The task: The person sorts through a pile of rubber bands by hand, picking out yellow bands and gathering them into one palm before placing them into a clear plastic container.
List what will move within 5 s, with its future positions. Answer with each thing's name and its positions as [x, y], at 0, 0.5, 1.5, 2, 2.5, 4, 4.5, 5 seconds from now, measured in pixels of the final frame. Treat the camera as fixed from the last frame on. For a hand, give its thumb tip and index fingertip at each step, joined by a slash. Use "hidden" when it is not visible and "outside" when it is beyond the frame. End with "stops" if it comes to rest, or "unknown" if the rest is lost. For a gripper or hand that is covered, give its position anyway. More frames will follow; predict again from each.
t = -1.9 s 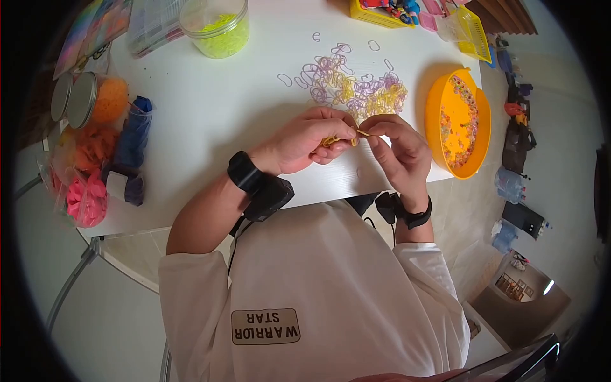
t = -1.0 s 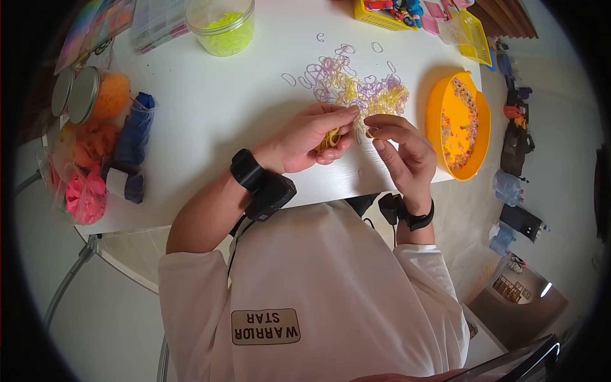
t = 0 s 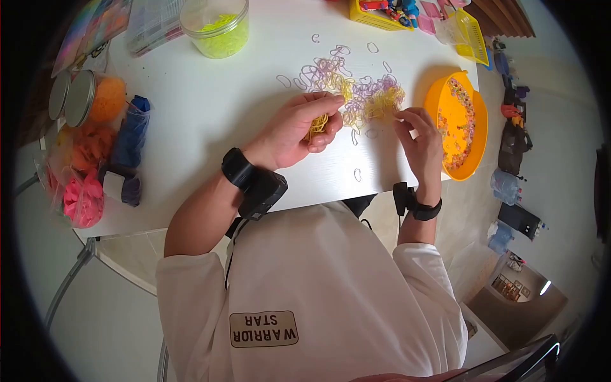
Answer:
bunch of yellow rubber bands: [318, 125] [317, 132] [326, 118] [331, 126] [330, 123] [317, 125] [328, 121] hidden
left hand: [337, 97]/[330, 118] [344, 104]/[350, 117] [356, 122]/[354, 131] [363, 139]/[363, 137] [362, 135]/[360, 138] [342, 105]/[341, 107] [358, 126]/[356, 133] [348, 110]/[342, 125]
right hand: [396, 124]/[398, 114] [385, 123]/[388, 117] [379, 133]/[380, 128] [363, 136]/[362, 123] [366, 144]/[363, 121] [375, 142]/[376, 136] [370, 141]/[374, 133] [364, 141]/[366, 133]

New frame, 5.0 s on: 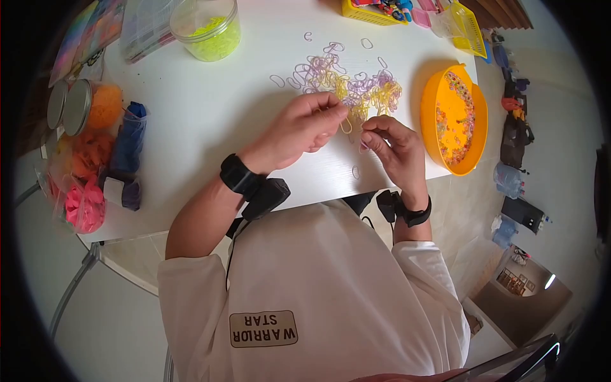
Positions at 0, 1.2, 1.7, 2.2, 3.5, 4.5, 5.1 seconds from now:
bunch of yellow rubber bands: hidden [305, 124] [305, 126] hidden [310, 130] [319, 141] [308, 127]
left hand: [342, 108]/[336, 123] [317, 73]/[307, 110] [317, 76]/[305, 114] [331, 91]/[320, 119] [334, 107]/[315, 118] [343, 111]/[344, 130] [329, 89]/[314, 118]
right hand: [360, 138]/[362, 130] [393, 125]/[394, 122] [385, 126]/[386, 122] [386, 131]/[385, 125] [377, 134]/[378, 130] [350, 148]/[348, 136] [373, 124]/[373, 117]

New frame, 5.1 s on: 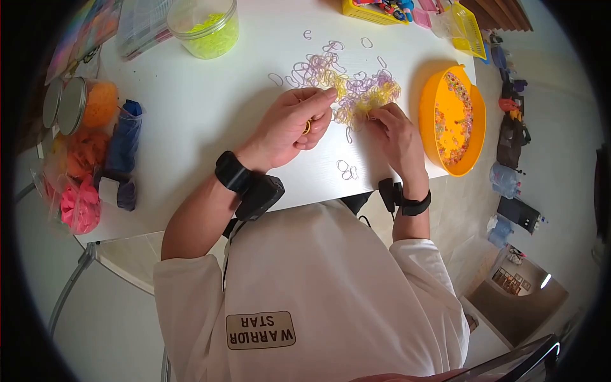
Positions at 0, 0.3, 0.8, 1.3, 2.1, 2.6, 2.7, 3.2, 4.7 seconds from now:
bunch of yellow rubber bands: [307, 127] [310, 126] [308, 133] [308, 133] [307, 133] [311, 144] hidden hidden outside
left hand: [329, 89]/[313, 117] [329, 89]/[319, 118] [325, 84]/[307, 122] [352, 120]/[342, 142] [339, 110]/[344, 111] [337, 99]/[344, 122] [337, 97]/[343, 125] [345, 106]/[351, 121] outside
right hand: [372, 124]/[372, 117] [374, 125]/[375, 120] [387, 129]/[387, 126] [347, 149]/[348, 139] [379, 136]/[376, 131] [361, 128]/[352, 113] [346, 124]/[338, 110] [338, 118]/[337, 107] [428, 66]/[418, 61]

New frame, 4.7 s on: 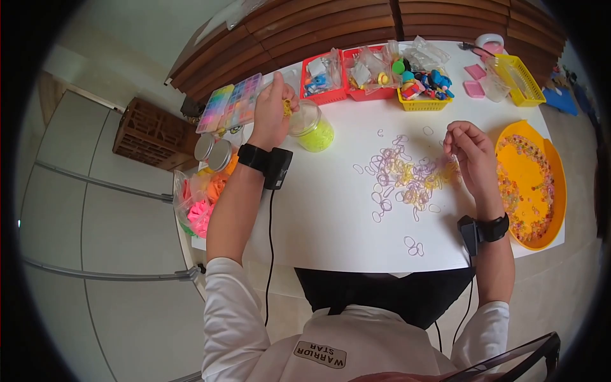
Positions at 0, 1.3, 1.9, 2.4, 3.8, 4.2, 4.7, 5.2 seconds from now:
left hand: [276, 72]/[282, 94] [281, 103]/[331, 85] [368, 180]/[382, 151] [382, 177]/[389, 171] [371, 168]/[378, 160] [369, 171]/[380, 163] [375, 165]/[382, 159] [374, 163]/[382, 152]
right hand: [457, 130]/[448, 129] [442, 135]/[436, 128] [445, 159]/[445, 142] [434, 184]/[427, 170] [451, 138]/[445, 125] [430, 158]/[427, 149] [427, 172]/[426, 161] [428, 159]/[430, 149]

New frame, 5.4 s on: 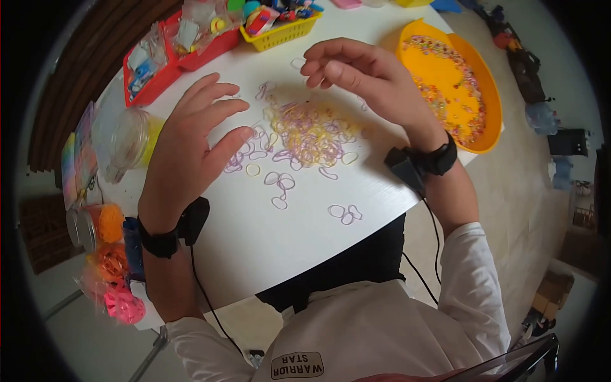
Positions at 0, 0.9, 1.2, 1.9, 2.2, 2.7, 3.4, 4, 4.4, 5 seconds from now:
left hand: [232, 134]/[238, 109] [271, 260]/[278, 224] [266, 258]/[272, 220] [103, 141]/[135, 125] [169, 117]/[206, 110] [169, 122]/[198, 137] [132, 122]/[165, 136] [201, 121]/[235, 140] [130, 114]/[152, 153] [188, 111]/[211, 137]
right hand: [328, 69]/[309, 62] [370, 233]/[355, 222] [347, 195]/[339, 186] [251, 173]/[237, 169] [262, 150]/[250, 143] [220, 136]/[198, 129] [264, 138]/[259, 134] [219, 151]/[211, 140] [275, 106]/[262, 105] [278, 101]/[271, 95]

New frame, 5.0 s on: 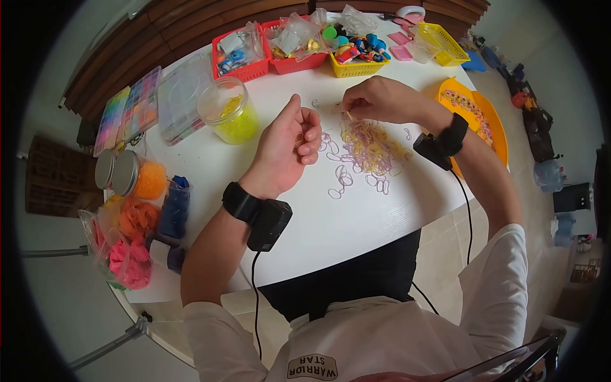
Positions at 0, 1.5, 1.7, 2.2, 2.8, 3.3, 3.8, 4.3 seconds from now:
left hand: [297, 97]/[312, 122] [302, 97]/[308, 130] [299, 102]/[310, 127] [296, 100]/[310, 120] [254, 76]/[261, 110] [280, 85]/[287, 113] [327, 116]/[326, 121] [294, 96]/[304, 123]
right hand: [357, 116]/[350, 110] [375, 110]/[367, 101] [371, 107]/[374, 107] [315, 117]/[309, 112] [324, 135]/[327, 130] [338, 125]/[337, 119] [338, 124]/[334, 121] [308, 113]/[306, 113]

